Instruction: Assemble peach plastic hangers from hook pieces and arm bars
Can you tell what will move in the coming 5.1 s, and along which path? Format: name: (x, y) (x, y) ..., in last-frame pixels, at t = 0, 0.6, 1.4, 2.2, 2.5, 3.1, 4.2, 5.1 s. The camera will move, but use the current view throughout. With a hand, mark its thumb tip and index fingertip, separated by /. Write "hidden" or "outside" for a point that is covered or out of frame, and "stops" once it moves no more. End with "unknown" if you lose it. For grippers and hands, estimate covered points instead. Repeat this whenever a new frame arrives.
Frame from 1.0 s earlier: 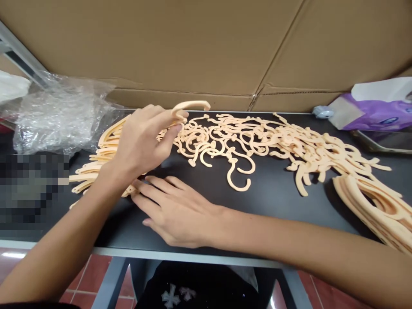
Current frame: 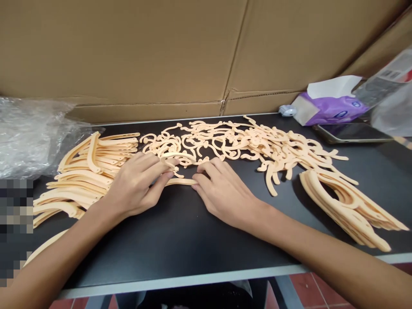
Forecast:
peach hanger body with hook: (169, 160) (169, 169) (166, 166) (186, 183) (187, 189) (186, 189) (186, 186) (185, 186)
peach hanger arm bar: (183, 182) (202, 159) (206, 157) (232, 158) (232, 162) (234, 170) (234, 196) (232, 198)
left hand: (169, 174)/(173, 173) (170, 177)/(174, 177) (167, 173)/(164, 181) (181, 192)/(189, 187) (183, 194)/(190, 187) (180, 196)/(190, 188) (177, 194)/(191, 186) (174, 193)/(187, 187)
right hand: (198, 182)/(196, 184) (214, 146)/(214, 155) (217, 143)/(217, 148) (210, 166)/(206, 166) (210, 171)/(206, 172) (209, 173)/(206, 178) (208, 182)/(200, 192) (208, 181)/(200, 189)

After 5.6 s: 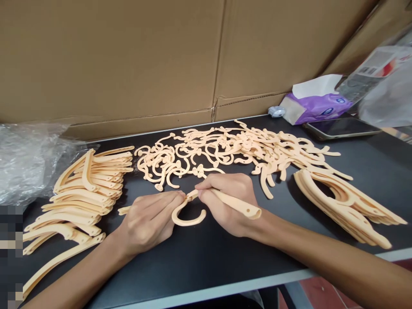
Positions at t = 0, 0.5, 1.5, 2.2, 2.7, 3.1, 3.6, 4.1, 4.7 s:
peach hanger body with hook: (183, 201) (180, 202) (178, 167) (164, 153) (176, 136) (145, 181) (139, 176) (153, 184) (153, 192)
peach hanger arm bar: (227, 199) (221, 178) (215, 169) (201, 177) (207, 166) (175, 200) (173, 187) (183, 194) (184, 195)
left hand: (174, 208)/(188, 202) (176, 204)/(182, 199) (168, 188)/(171, 180) (155, 179)/(159, 167) (173, 199)/(179, 191) (172, 201)/(179, 194) (164, 184)/(170, 185) (175, 194)/(178, 200) (179, 199)/(180, 208)
right hand: (204, 188)/(196, 198) (206, 183)/(200, 186) (200, 166)/(196, 169) (193, 175)/(197, 179) (202, 163)/(205, 175) (181, 201)/(174, 208) (207, 169)/(204, 173) (230, 157)/(224, 161) (221, 155)/(220, 157)

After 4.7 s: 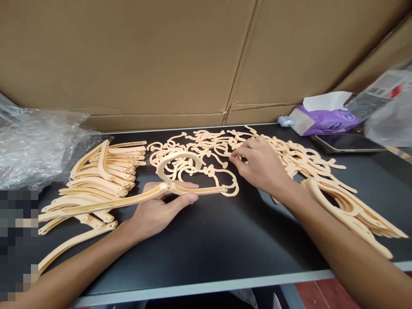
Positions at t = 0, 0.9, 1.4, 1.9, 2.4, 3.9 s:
peach hanger body with hook: (169, 185) (171, 184) (171, 183) (170, 181) (160, 181) (159, 175)
peach hanger arm bar: (198, 191) (199, 193) (199, 193) (197, 190) (193, 185) (193, 183)
small peach hanger end piece: hidden hidden (242, 150) (245, 131) (225, 131) (216, 177)
left hand: (193, 193)/(193, 203) (194, 194)/(195, 199) (193, 195)/(195, 197) (194, 191)/(193, 194) (194, 189)/(192, 187) (189, 188)/(189, 190)
right hand: (232, 156)/(230, 159) (251, 149)/(241, 147) (245, 151)/(237, 147) (253, 136)/(251, 134) (226, 153)/(228, 146) (209, 191)/(211, 188)

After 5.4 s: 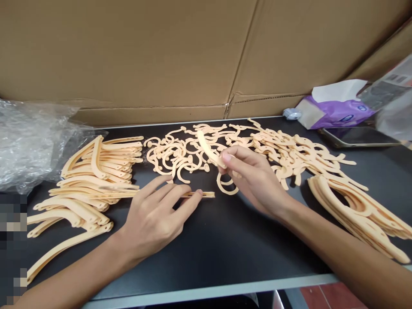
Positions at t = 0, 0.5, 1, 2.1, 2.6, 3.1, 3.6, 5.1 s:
peach hanger body with hook: (145, 190) (150, 187) (151, 191) (151, 196) stops
small peach hanger end piece: (211, 154) (235, 143) (242, 182) (236, 184) (235, 184) (236, 184) (237, 186) (240, 186)
left hand: (184, 198)/(202, 196) (188, 201)/(202, 201) (186, 202)/(202, 203) (192, 204)/(199, 207) (189, 205)/(200, 208) (187, 206)/(199, 210) (188, 205)/(200, 211) (188, 205)/(201, 208)
right hand: (222, 155)/(224, 166) (213, 162)/(222, 169) (221, 194)/(225, 201) (214, 202)/(227, 212) (214, 203)/(229, 213) (215, 200)/(227, 210) (219, 199)/(236, 216) (220, 197)/(247, 212)

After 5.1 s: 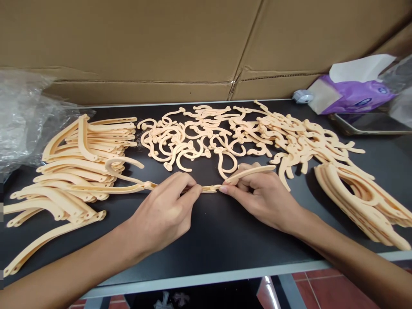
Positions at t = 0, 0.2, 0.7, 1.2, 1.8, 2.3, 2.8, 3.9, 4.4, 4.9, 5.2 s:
peach hanger body with hook: (147, 185) (147, 186) (144, 191) (211, 69) (171, 161) (169, 147) (183, 158) (182, 159) (190, 164) (195, 171) (201, 170)
peach hanger arm bar: (186, 189) (187, 189) (200, 179) (251, 117) (223, 163) (223, 145) (235, 164) (255, 168) (253, 179) (254, 173) (258, 160)
small peach hanger end piece: (245, 173) (246, 174) (266, 157) (306, 140) (288, 130) (301, 112) (327, 142) outside (387, 161) (369, 143) (353, 111)
left hand: (187, 193)/(200, 196) (187, 194)/(201, 194) (191, 192)/(208, 180) (200, 201)/(208, 188) (166, 150)/(196, 181) (180, 164)/(192, 166) (194, 176)/(203, 184) (190, 180)/(205, 190) (196, 191)/(216, 195) (204, 192)/(213, 193) (205, 201)/(211, 196)
right hand: (221, 186)/(251, 201) (221, 187)/(248, 202) (236, 170)/(258, 190) (287, 128)/(295, 148) (266, 138)/(277, 155) (249, 151)/(248, 150) (252, 154)/(248, 145) (252, 170)/(247, 166) (254, 145)/(243, 156) (223, 188)/(218, 184) (237, 164)/(232, 183)

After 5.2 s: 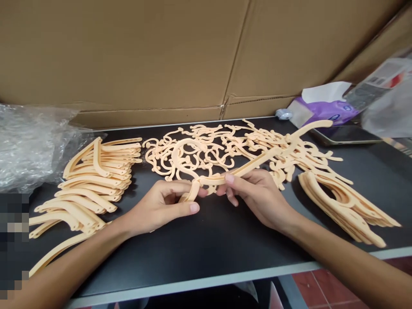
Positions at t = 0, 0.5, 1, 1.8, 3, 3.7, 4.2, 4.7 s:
peach hanger body with hook: (197, 180) (224, 146) (211, 138) (247, 139) (239, 155) (239, 154) stops
peach hanger arm bar: (241, 171) (265, 165) (230, 152) hidden hidden hidden hidden hidden
small peach hanger end piece: (299, 134) (331, 163) hidden hidden (290, 140) (288, 141) (289, 144) (292, 138)
small peach hanger end piece: hidden (170, 200) (163, 192) (169, 167) (179, 189) (181, 191) (183, 193) (185, 187)
left hand: (201, 206)/(207, 203) (190, 184)/(196, 188) (180, 175)/(187, 182) (177, 171)/(173, 160) (186, 188)/(189, 189) (185, 192)/(188, 198) (182, 192)/(186, 201) (183, 189)/(184, 193)
right hand: (224, 175)/(223, 190) (230, 168)/(218, 172) (204, 161)/(212, 135) (229, 149)/(252, 157) (226, 163)/(235, 167) (224, 163)/(231, 167) (224, 163)/(230, 164) (226, 160)/(230, 163)

